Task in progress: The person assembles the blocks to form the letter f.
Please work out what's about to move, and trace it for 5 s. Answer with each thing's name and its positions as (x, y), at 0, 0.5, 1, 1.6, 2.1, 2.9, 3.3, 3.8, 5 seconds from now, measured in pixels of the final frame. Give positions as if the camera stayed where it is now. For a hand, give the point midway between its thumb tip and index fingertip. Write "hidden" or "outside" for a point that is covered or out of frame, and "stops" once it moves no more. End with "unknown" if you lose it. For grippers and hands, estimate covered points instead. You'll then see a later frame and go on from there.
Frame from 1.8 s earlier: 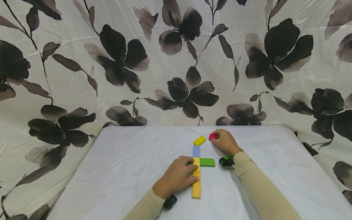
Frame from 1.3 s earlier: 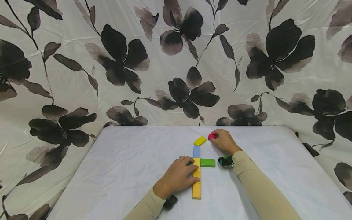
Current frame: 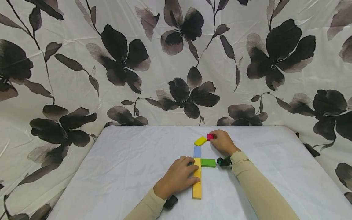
right hand: (205, 136) (204, 137) (206, 137) (216, 139) (226, 146) (232, 154) (232, 155) (231, 156) (233, 154)

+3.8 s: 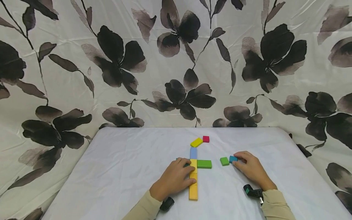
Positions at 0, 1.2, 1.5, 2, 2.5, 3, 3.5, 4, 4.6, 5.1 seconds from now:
small teal block: (233, 159) (234, 157) (234, 156) (234, 155) (235, 155) (232, 154) (230, 152) (223, 148) (221, 143) (220, 142)
right hand: (227, 157) (229, 155) (229, 155) (229, 154) (229, 154) (227, 153) (224, 150) (217, 147) (215, 141) (213, 140)

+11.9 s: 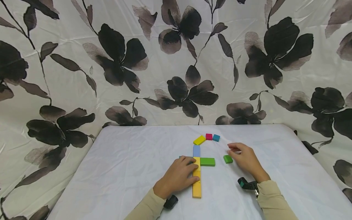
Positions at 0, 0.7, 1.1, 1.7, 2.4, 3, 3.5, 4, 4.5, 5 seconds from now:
small green block: (228, 159) (228, 159) (228, 159) (228, 159) (228, 159) (228, 159) (229, 157) (230, 155) (230, 153) (231, 152)
right hand: (222, 147) (224, 152) (224, 153) (222, 156) (221, 157) (222, 157) (222, 155) (223, 154) (223, 153) (224, 151)

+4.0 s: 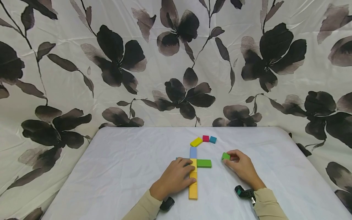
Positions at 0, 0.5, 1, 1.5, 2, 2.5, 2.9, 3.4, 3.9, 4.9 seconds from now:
small green block: (226, 157) (226, 155) (227, 154) (227, 154) (228, 154) (229, 149) (225, 147) (223, 145) (223, 144) (222, 141)
right hand: (219, 156) (220, 154) (221, 153) (221, 153) (222, 153) (222, 148) (217, 145) (216, 143) (215, 142) (215, 140)

